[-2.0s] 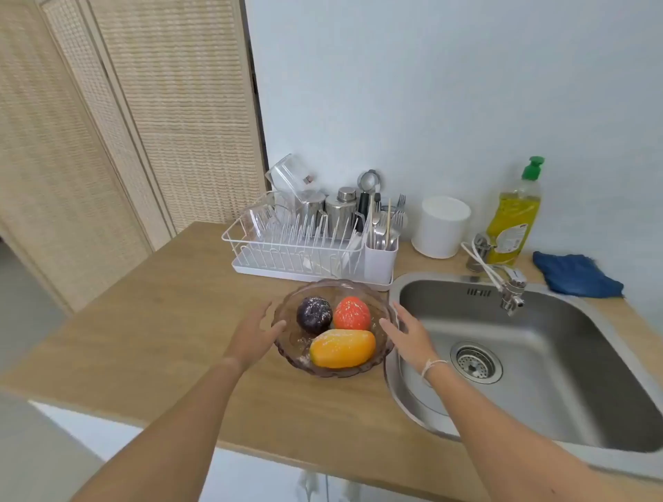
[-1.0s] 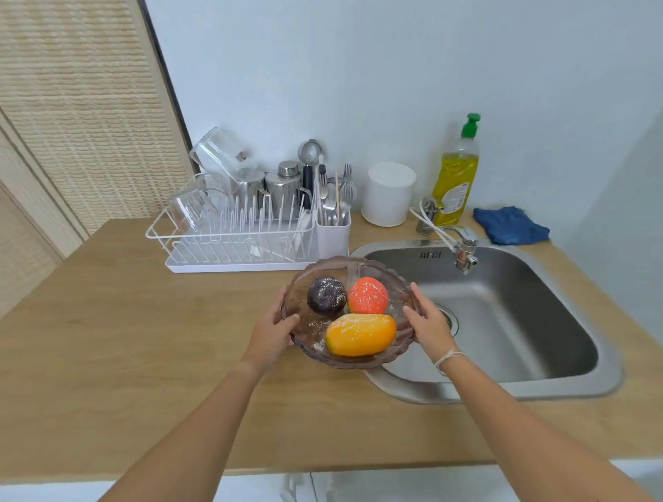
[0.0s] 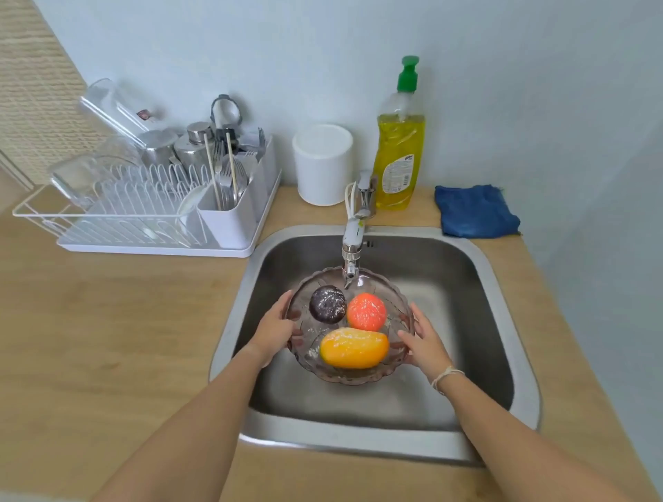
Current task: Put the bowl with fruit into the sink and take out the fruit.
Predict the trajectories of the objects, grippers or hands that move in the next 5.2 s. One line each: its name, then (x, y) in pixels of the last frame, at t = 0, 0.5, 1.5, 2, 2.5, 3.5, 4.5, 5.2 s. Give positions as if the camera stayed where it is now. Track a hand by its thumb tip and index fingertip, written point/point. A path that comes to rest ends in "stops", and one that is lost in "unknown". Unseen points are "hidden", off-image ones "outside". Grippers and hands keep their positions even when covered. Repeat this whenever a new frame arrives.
dark purple round fruit: (327, 304) (322, 312) (325, 310) (325, 304) (377, 277) (404, 285) (397, 290) (397, 290)
red round fruit: (366, 313) (357, 320) (357, 317) (360, 310) (428, 300) (433, 303) (430, 308) (430, 308)
left hand: (293, 330)/(291, 293) (293, 334)/(290, 301) (322, 327)/(326, 286) (326, 321)/(327, 284) (380, 295)/(375, 258) (403, 299)/(406, 264) (343, 323)/(345, 290) (335, 359)/(334, 326)
right hand: (398, 331)/(409, 302) (386, 344)/(395, 316) (369, 333)/(356, 295) (363, 327)/(362, 288) (419, 317)/(444, 285) (426, 319)/(450, 289) (385, 327)/(390, 297) (358, 359)/(356, 321)

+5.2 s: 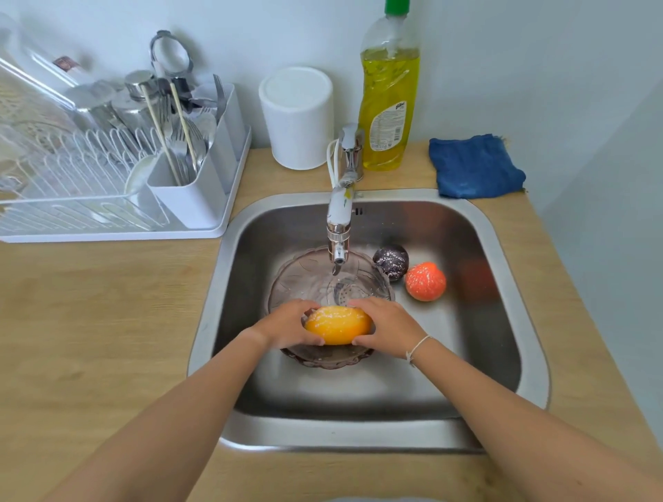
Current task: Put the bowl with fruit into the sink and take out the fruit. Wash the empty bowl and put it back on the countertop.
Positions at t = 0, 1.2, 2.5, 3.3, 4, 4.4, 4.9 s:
yellow-orange mango: (338, 325) (420, 341) (418, 335) stops
left hand: (327, 341)/(324, 305) (407, 362)/(399, 330) (307, 294)/(300, 267) (276, 290)/(284, 262) (273, 288)/(288, 255) (275, 279)/(289, 249) (268, 276)/(288, 244)
right hand: (351, 340)/(348, 299) (446, 348)/(427, 319) (406, 296)/(390, 274) (347, 154)/(346, 138) (346, 139)/(345, 132) (345, 135)/(345, 123) (365, 270)/(361, 249)

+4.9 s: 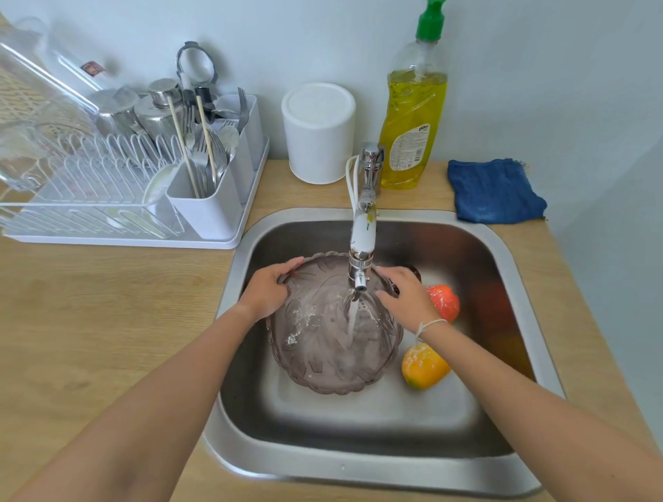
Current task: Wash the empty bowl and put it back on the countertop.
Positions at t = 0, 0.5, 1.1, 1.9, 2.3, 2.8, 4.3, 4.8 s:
translucent purple glass bowl: (335, 323) (333, 319) (329, 297) (310, 314) (313, 311) (330, 305) (356, 308) (361, 300)
left hand: (281, 291)/(302, 259) (276, 289)/(298, 254) (269, 270)/(291, 234) (257, 269)/(288, 239) (254, 270)/(284, 236) (262, 276)/(281, 239) (325, 340)/(328, 311) (326, 337)/(321, 309)
right hand: (379, 291)/(375, 268) (393, 316)/(383, 291) (296, 356)/(297, 332) (345, 353)/(343, 328) (373, 326)/(364, 307) (389, 293)/(385, 250) (410, 277)/(389, 240) (417, 272)/(399, 233)

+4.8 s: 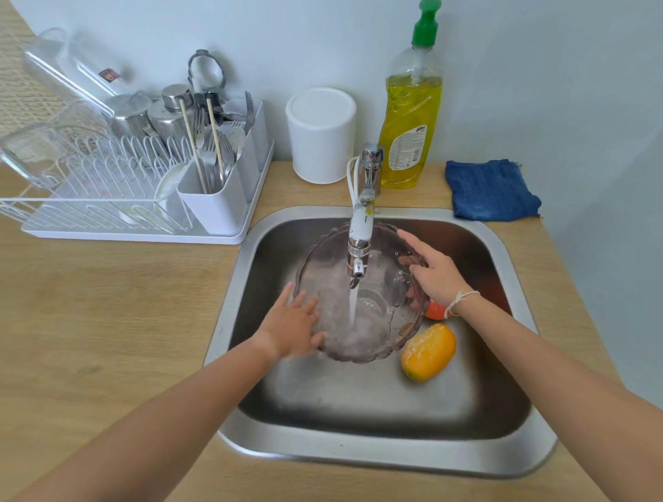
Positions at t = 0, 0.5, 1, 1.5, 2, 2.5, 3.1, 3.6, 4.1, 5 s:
translucent purple glass bowl: (360, 293) (362, 285) (356, 307) (343, 301) (323, 288) (331, 290) (323, 281) (339, 297) (347, 292) (347, 322)
left hand: (327, 329)/(322, 303) (348, 355)/(349, 328) (299, 300)/(298, 255) (276, 286)/(291, 247) (271, 255)/(295, 223) (283, 256)/(305, 224) (263, 258)/(282, 222) (270, 288)/(281, 249) (282, 292)/(281, 254) (285, 322)/(302, 297)
right hand: (415, 266)/(397, 228) (417, 265)/(401, 229) (405, 282)/(393, 246) (393, 294)/(389, 255) (385, 314)/(382, 267) (335, 341)/(330, 317) (366, 309)/(359, 288) (399, 293)/(402, 257) (411, 289)/(411, 248) (411, 306)/(400, 283)

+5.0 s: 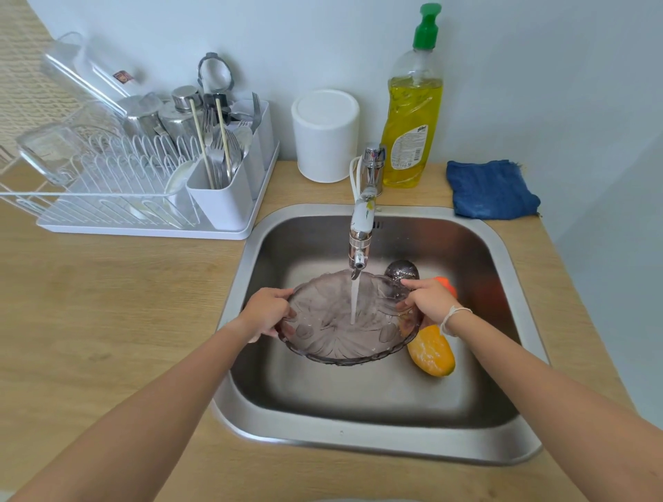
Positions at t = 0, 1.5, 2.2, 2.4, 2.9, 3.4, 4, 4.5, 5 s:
translucent purple glass bowl: (349, 317) (352, 285) (346, 293) (346, 294) (345, 295) (345, 295) (335, 287) (338, 297) (335, 289)
left hand: (289, 315)/(306, 292) (288, 298)/(280, 260) (274, 288)/(280, 246) (273, 288)/(282, 248) (272, 289)/(284, 249) (273, 289)/(284, 248) (264, 292)/(272, 250) (267, 310)/(268, 266) (258, 308)/(263, 264)
right hand: (412, 302)/(401, 280) (416, 277)/(407, 238) (410, 235)/(407, 200) (400, 187)/(386, 151) (392, 185)/(370, 151) (401, 258)/(395, 221) (397, 270)/(386, 228) (396, 273)/(385, 230) (389, 268)/(380, 226)

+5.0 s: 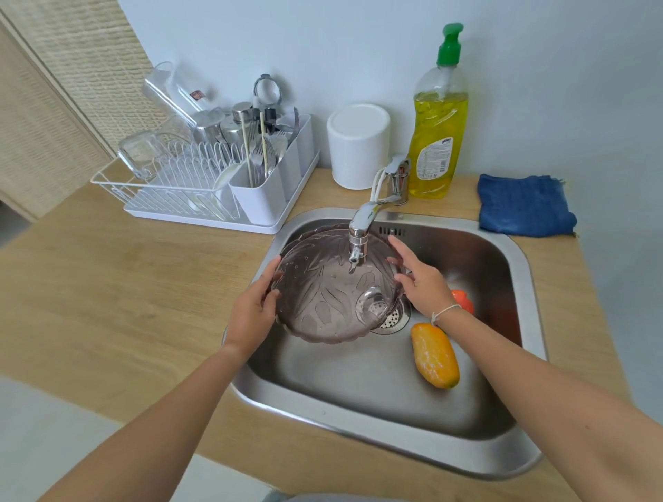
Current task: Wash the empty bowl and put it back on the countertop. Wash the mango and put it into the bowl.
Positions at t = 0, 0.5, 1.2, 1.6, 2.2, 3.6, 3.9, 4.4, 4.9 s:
translucent purple glass bowl: (339, 284) (336, 282) (340, 296) (305, 290) (195, 275) (171, 270) stops
left hand: (273, 294)/(277, 254) (272, 291)/(275, 251) (272, 278)/(275, 246) (242, 267)/(247, 245) (148, 251)/(156, 237) (240, 220)/(249, 210) (327, 215)/(337, 202) (358, 218)/(369, 213) (360, 218)/(371, 210)
right hand: (399, 273)/(391, 231) (397, 269)/(390, 230) (401, 276)/(396, 244) (369, 276)/(368, 253) (254, 258)/(261, 237) (358, 285)/(366, 268) (420, 262)/(422, 246) (391, 174)/(391, 157) (390, 169)/(387, 161)

